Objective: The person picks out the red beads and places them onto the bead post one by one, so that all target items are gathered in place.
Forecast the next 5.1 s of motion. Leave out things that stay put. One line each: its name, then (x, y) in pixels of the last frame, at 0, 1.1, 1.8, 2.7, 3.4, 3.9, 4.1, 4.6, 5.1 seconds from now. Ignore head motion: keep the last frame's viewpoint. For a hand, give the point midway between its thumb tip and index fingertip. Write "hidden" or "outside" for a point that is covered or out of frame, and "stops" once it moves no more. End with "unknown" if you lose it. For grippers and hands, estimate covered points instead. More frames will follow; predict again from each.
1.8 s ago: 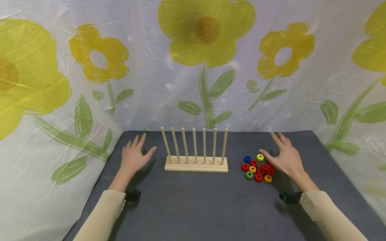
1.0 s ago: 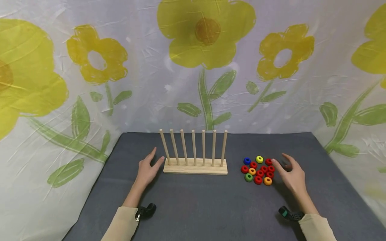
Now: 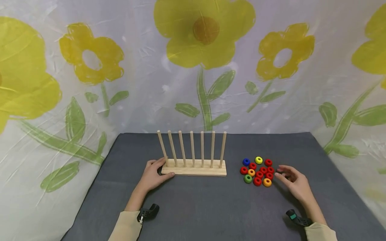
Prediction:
red wooden bead: (271, 170) (271, 170) (271, 171) (274, 169) (275, 158) (273, 157) (273, 151) (268, 144) (258, 140)
right hand: (271, 169) (266, 170) (265, 170) (267, 168) (268, 158) (266, 157) (265, 152) (261, 144) (251, 140)

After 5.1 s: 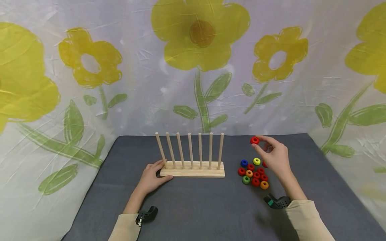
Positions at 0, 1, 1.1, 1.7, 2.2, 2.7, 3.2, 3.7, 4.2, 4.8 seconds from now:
red wooden bead: (255, 141) (241, 134) (240, 133) (232, 130) (225, 130) (223, 132) (222, 134) (221, 150) (219, 167) (219, 167)
right hand: (248, 141) (234, 134) (233, 134) (226, 131) (219, 131) (216, 132) (216, 134) (216, 134) (216, 133) (224, 143)

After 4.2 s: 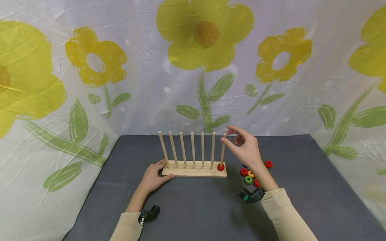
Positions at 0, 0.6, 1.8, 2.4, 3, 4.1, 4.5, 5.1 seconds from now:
right hand: (219, 133) (227, 143) (259, 149) (271, 156) (263, 160) (261, 162) (263, 160) (263, 157)

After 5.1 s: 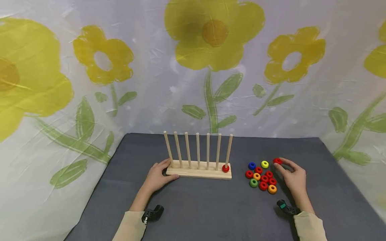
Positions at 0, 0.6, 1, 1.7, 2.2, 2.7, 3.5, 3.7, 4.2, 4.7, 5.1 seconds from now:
red wooden bead: (277, 161) (275, 156) (275, 152) (265, 140) (262, 137) (249, 138) (239, 134) (238, 133) (231, 134) stops
right hand: (270, 159) (268, 155) (268, 151) (259, 140) (255, 136) (243, 138) (234, 134) (233, 134) (227, 134) stops

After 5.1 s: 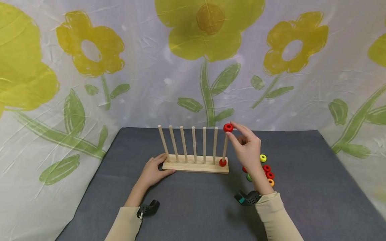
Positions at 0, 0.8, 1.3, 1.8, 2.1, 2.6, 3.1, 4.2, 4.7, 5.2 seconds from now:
red wooden bead: (228, 128) (228, 130) (228, 131) (228, 131) (223, 160) stops
right hand: (223, 128) (222, 130) (222, 130) (223, 130) (224, 130) (223, 131) (225, 137) (262, 149) (264, 163) (263, 165)

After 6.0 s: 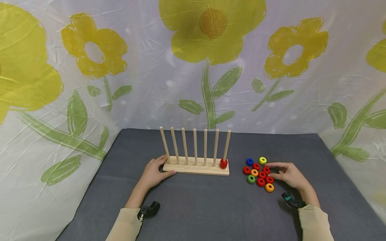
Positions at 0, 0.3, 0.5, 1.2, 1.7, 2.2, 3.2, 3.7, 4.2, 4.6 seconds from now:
red wooden bead: (266, 170) (266, 170) (267, 170) (268, 167) (268, 166) (268, 165) (268, 165) (268, 165) (268, 161) (268, 158)
right hand: (261, 169) (261, 170) (261, 169) (262, 166) (262, 165) (264, 165) (263, 165) (262, 165) (262, 162) (262, 159)

